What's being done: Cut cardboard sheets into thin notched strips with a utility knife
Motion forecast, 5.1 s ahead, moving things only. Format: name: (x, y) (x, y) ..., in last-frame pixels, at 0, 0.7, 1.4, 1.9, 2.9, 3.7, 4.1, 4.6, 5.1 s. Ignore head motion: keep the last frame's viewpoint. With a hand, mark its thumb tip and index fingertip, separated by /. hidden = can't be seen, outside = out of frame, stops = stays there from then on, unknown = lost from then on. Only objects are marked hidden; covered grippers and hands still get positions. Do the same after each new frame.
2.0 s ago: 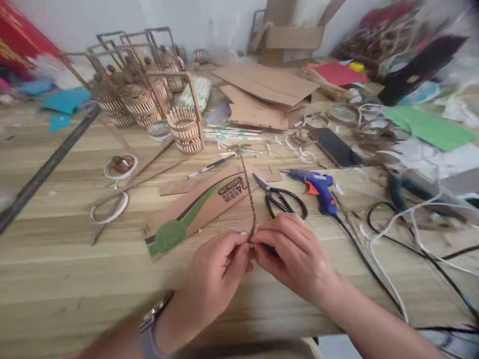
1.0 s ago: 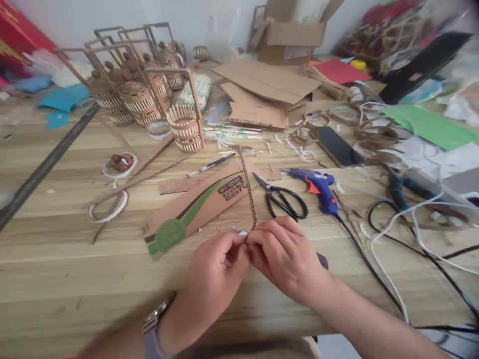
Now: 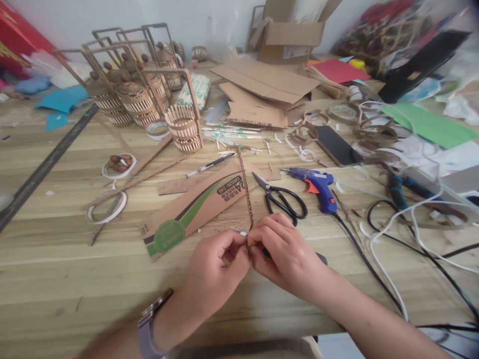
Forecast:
thin corrugated cardboard strip: (248, 198) (245, 198) (235, 193) (239, 189) (242, 192) (247, 194) (241, 195) (241, 198) (246, 202)
black and yellow utility knife: (268, 252) (273, 246) (272, 254) (267, 254) (272, 247) (278, 245) (270, 246) (271, 245) (278, 246)
left hand: (244, 250)/(248, 261) (242, 247)/(245, 259) (245, 240)/(250, 235) (249, 241)/(259, 237) (253, 237)/(260, 232) (254, 239)/(263, 236) (256, 233)/(262, 232) (257, 235)/(263, 238) (260, 241)/(269, 232)
right hand: (252, 241)/(254, 254) (257, 239)/(255, 248) (254, 241)/(250, 249) (251, 240)/(245, 243) (253, 237)/(251, 244) (262, 228)/(256, 233) (250, 236)/(246, 234) (255, 233)/(247, 236) (264, 226)/(258, 229)

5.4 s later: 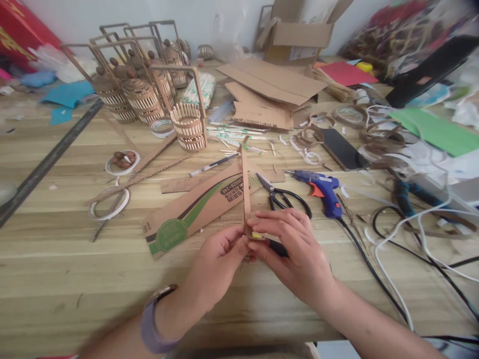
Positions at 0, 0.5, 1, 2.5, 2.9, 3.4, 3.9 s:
thin corrugated cardboard strip: (247, 203) (251, 208) (249, 209) (248, 213) (252, 216) (251, 217) (247, 217)
left hand: (258, 235)/(267, 242) (261, 241)/(272, 249) (261, 238)/(269, 236) (259, 239)/(266, 234) (263, 242)/(273, 238) (262, 240)/(271, 237) (252, 235)/(255, 251)
right hand: (254, 237)/(253, 235) (265, 230)/(259, 234) (266, 232)/(260, 235) (261, 235)/(254, 239) (267, 231)/(263, 236) (266, 233)/(258, 236) (259, 235)/(251, 234)

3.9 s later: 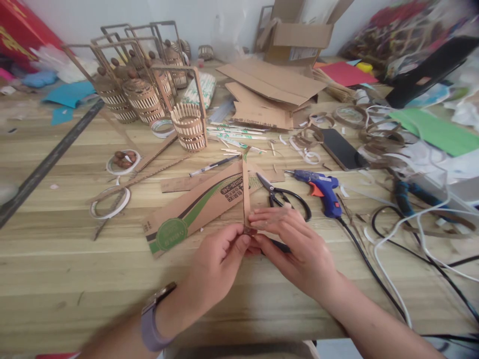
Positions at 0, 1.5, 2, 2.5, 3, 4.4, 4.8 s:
thin corrugated cardboard strip: (247, 215) (249, 221) (249, 223) stops
left hand: (252, 233)/(255, 250) (247, 238)/(254, 244) (252, 237)/(259, 247) (250, 241)/(258, 255) (250, 237)/(263, 239) stops
right hand: (259, 233)/(251, 232) (254, 237)/(254, 232) (258, 233)/(253, 238) (264, 229)/(258, 235) (260, 235)/(255, 241) stops

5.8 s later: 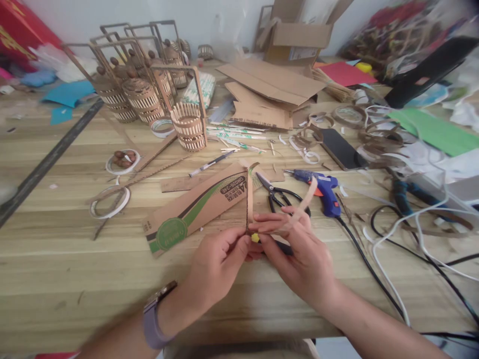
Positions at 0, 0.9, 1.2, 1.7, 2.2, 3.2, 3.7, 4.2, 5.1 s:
left hand: (254, 238)/(264, 243) (256, 238)/(265, 244) (255, 234)/(263, 231) (256, 237)/(267, 241) (256, 233)/(266, 233) (256, 235)/(264, 245) (255, 233)/(263, 240) (257, 239)/(265, 246) (257, 236)/(263, 241)

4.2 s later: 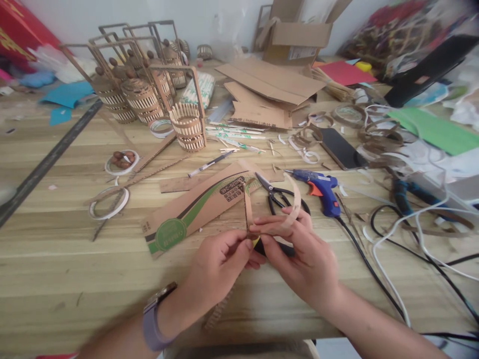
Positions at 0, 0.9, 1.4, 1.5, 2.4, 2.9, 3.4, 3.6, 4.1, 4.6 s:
thin corrugated cardboard strip: (249, 229) (248, 230) (247, 229) (249, 231) (248, 230) (238, 224) (228, 213) (231, 217) (238, 220) (240, 222)
black and yellow utility knife: (284, 248) (282, 248) (280, 248) (284, 249) (283, 249) (265, 251) (274, 225) (276, 231) (272, 241) (273, 243)
left hand: (256, 240)/(265, 247) (256, 237)/(262, 242) (254, 236)/(263, 249) (255, 239)/(263, 251) (255, 235)/(262, 248) (242, 221)/(247, 240) (228, 210)/(235, 226) (234, 214)/(238, 232) (239, 220)/(232, 249) (239, 223)/(234, 249)
right hand: (265, 231)/(258, 236) (261, 234)/(255, 237) (260, 233)/(255, 237) (263, 231)/(257, 235) (263, 231)/(256, 235) (253, 231)/(258, 230) (265, 226)/(262, 217) (267, 229)/(255, 204) (260, 241)/(244, 215) (259, 244)/(240, 222)

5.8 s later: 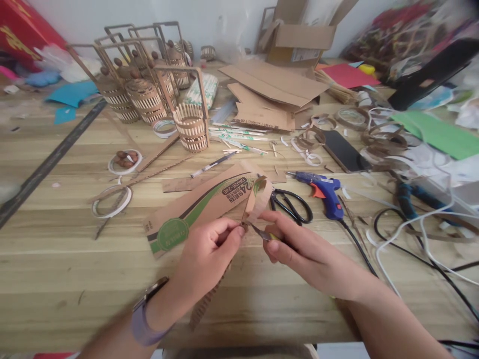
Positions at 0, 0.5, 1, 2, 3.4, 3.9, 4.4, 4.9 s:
thin corrugated cardboard strip: (244, 221) (243, 223) (245, 224) (247, 224) (254, 235) (256, 235) (252, 234) (251, 233)
black and yellow utility knife: (280, 242) (282, 248) (277, 246) (271, 251) (286, 250) stops
left hand: (243, 226)/(245, 243) (241, 225)/(241, 242) (242, 229)/(248, 242) (244, 231)/(249, 238) (259, 242)/(261, 252) (255, 244)/(258, 257) (253, 240)/(256, 256) (256, 241)/(259, 254)
right hand: (266, 241)/(247, 217) (262, 245)/(255, 229) (259, 241)/(244, 229) (260, 230)/(257, 219) (262, 238)/(259, 245) (269, 233)/(264, 238) (262, 239)/(258, 242) (263, 240)/(260, 243)

